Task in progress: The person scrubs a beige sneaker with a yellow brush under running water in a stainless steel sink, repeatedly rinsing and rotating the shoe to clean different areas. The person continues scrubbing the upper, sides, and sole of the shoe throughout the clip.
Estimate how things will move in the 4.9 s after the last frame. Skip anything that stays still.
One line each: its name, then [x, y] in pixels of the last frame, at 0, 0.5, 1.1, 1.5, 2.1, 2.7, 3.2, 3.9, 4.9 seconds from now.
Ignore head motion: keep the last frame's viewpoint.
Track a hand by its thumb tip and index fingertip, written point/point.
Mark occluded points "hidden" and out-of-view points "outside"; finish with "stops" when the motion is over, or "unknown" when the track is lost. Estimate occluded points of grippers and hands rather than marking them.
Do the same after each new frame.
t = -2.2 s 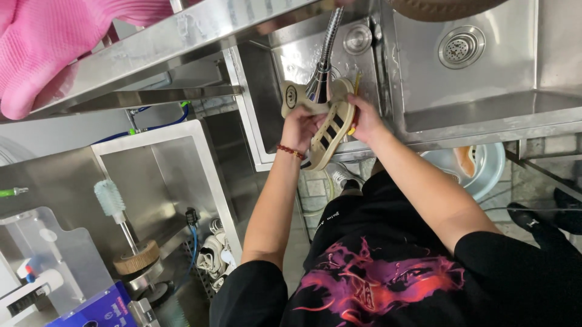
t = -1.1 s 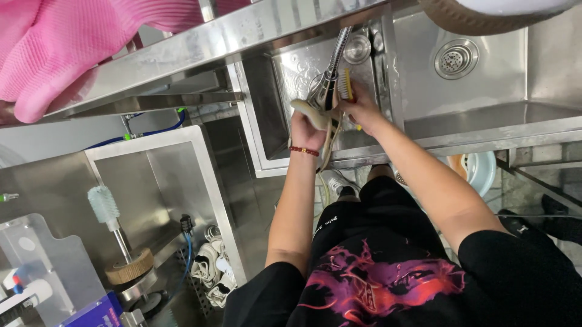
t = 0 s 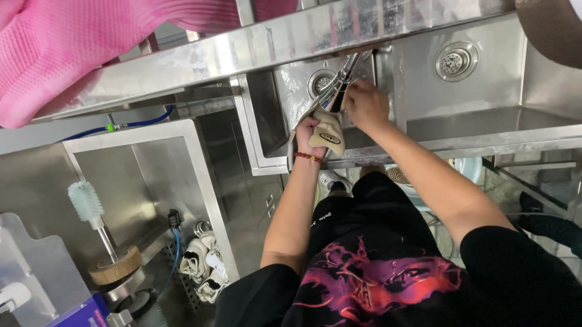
beige sneaker with black stripes: [326, 127] [330, 125] [324, 125] [327, 124] [323, 122] [319, 121] [323, 124] [322, 119] [338, 96]
yellow scrub brush: hidden hidden hidden hidden hidden [329, 72] [335, 65] [325, 78] [347, 85]
left hand: [316, 120]/[322, 112] [320, 119]/[325, 114] [315, 116]/[325, 110] [317, 112]/[326, 108] [311, 113]/[321, 106] [306, 113]/[317, 104] [308, 113]/[318, 104] [304, 106]/[318, 98] [311, 91]/[326, 82]
right hand: [347, 94]/[345, 93] [349, 94]/[349, 91] [331, 97]/[337, 93] [333, 91]/[342, 86] [336, 98]/[340, 101] [333, 78]/[339, 81] [338, 66]/[349, 72] [338, 83]/[342, 86] [345, 95]/[344, 86]

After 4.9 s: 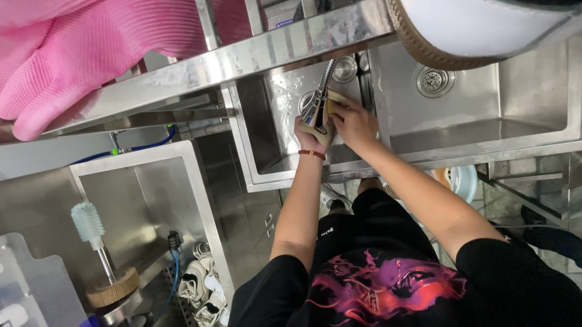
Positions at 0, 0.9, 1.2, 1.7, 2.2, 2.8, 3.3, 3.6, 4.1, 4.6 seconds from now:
beige sneaker with black stripes: [327, 116] [327, 106] [320, 100] [310, 104] [315, 106] [322, 124] [325, 128] [322, 121] [321, 129] [309, 131]
yellow scrub brush: [335, 105] [334, 109] [336, 113] [329, 111] hidden hidden [305, 109] stops
left hand: [302, 112]/[316, 104] [312, 115]/[318, 106] [315, 117]/[316, 106] [306, 124]/[309, 114] [325, 124]/[318, 114] [326, 137]/[324, 124] [323, 132]/[323, 121] [319, 132]/[318, 117] [315, 136]/[316, 127] [306, 142]/[305, 131]
right hand: [333, 115]/[332, 106] [335, 117]/[338, 109] [338, 122]/[339, 114] [325, 111]/[325, 108] [331, 112]/[329, 107] [323, 116]/[325, 116] [329, 114]/[329, 115] [323, 124]/[323, 122] [324, 134]/[324, 127] [316, 114]/[323, 113]

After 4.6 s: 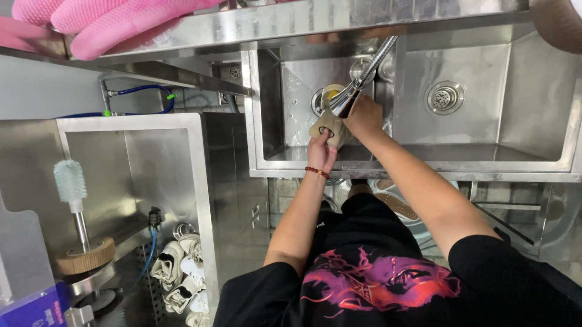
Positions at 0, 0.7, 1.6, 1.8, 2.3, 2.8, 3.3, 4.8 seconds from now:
beige sneaker with black stripes: [331, 120] [336, 115] [349, 128] [346, 125] [345, 137] [343, 138] [343, 138] [333, 137]
yellow scrub brush: [336, 94] [338, 117] [363, 99] [371, 104] [358, 109] [360, 109] hidden [354, 120]
left hand: [327, 130]/[327, 120] [335, 127]/[336, 118] [339, 118]/[335, 103] [344, 117]/[336, 105] [348, 121]/[346, 117] [343, 123]/[340, 123] [344, 124]/[343, 122] [333, 124]/[334, 121]
right hand: [343, 104]/[350, 104] [344, 124]/[346, 121] [352, 111]/[352, 105] [354, 111]/[356, 110] [355, 115]/[356, 97] [358, 114]/[357, 103] [355, 120]/[354, 114] [355, 125]/[354, 116]

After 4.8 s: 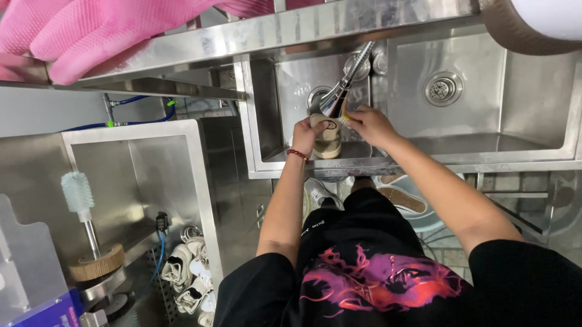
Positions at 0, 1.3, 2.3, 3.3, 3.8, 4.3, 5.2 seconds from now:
beige sneaker with black stripes: [326, 136] [336, 125] [334, 128] [335, 109] [330, 117] [333, 116] [324, 113]
yellow scrub brush: [346, 118] [360, 87] [347, 99] [343, 106] [337, 111] [330, 116] hidden
left hand: [326, 123]/[327, 120] [323, 105]/[325, 100] [321, 111]/[320, 111] [320, 115]/[326, 107] [329, 129]/[327, 113] stops
right hand: [347, 123]/[345, 114] [344, 97]/[344, 97] [331, 111]/[333, 106] [340, 115]/[342, 109] [342, 115]/[343, 112] [336, 121]/[338, 117] [330, 117]/[335, 111]

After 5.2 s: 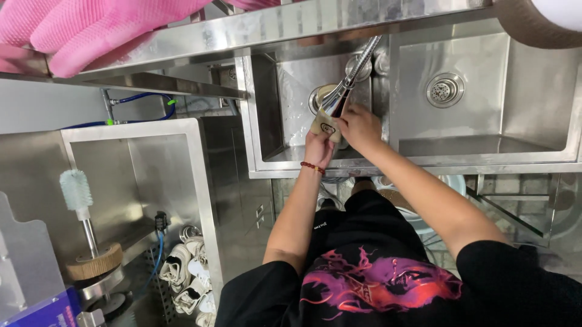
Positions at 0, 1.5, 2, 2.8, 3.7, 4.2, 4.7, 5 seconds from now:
beige sneaker with black stripes: [328, 116] [338, 109] [330, 105] [340, 121] [334, 112] [327, 107] [333, 112] [337, 108]
yellow scrub brush: hidden [363, 109] [355, 110] [361, 117] [356, 113] [350, 131] [354, 135] [362, 127]
left hand: [331, 132]/[328, 117] [340, 121]/[339, 120] [332, 123]/[331, 120] [332, 118]/[337, 125] [327, 115]/[331, 118] [325, 115]/[328, 115] [331, 119]/[334, 119] [338, 130]/[334, 113]
right hand: [335, 120]/[341, 115] [350, 117]/[351, 115] [342, 122]/[344, 118] [348, 122]/[350, 128] [344, 109]/[341, 116] [335, 116]/[335, 115] [343, 115]/[342, 121] [348, 122]/[347, 120]

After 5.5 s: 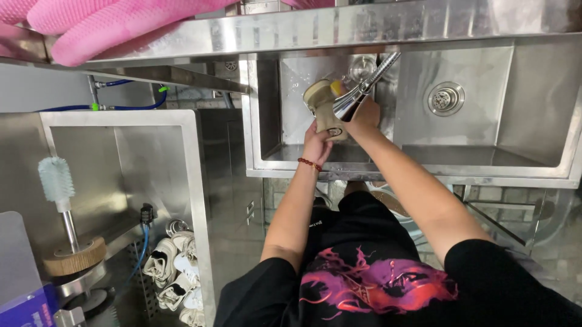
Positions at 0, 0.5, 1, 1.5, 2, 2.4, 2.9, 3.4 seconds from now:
beige sneaker with black stripes: [324, 109] [328, 112] [335, 112] [328, 113] [333, 131] [331, 126] [361, 124] [369, 114]
yellow scrub brush: [339, 89] [338, 95] [334, 117] [330, 122] [365, 101] [371, 94] [414, 115] [424, 120]
left hand: [331, 134]/[328, 113] [333, 138]/[332, 115] [340, 140]/[341, 117] [333, 141]/[331, 116] [324, 156]/[330, 130] [309, 132]/[310, 114] [312, 125]/[313, 122] [293, 134]/[295, 133]
right hand: [339, 96]/[342, 92] [344, 109]/[352, 107] [344, 129]/[343, 124] [336, 130]/[336, 123] [345, 110]/[360, 101] [356, 102]/[365, 94] [390, 113]/[398, 115] [404, 110]/[406, 113]

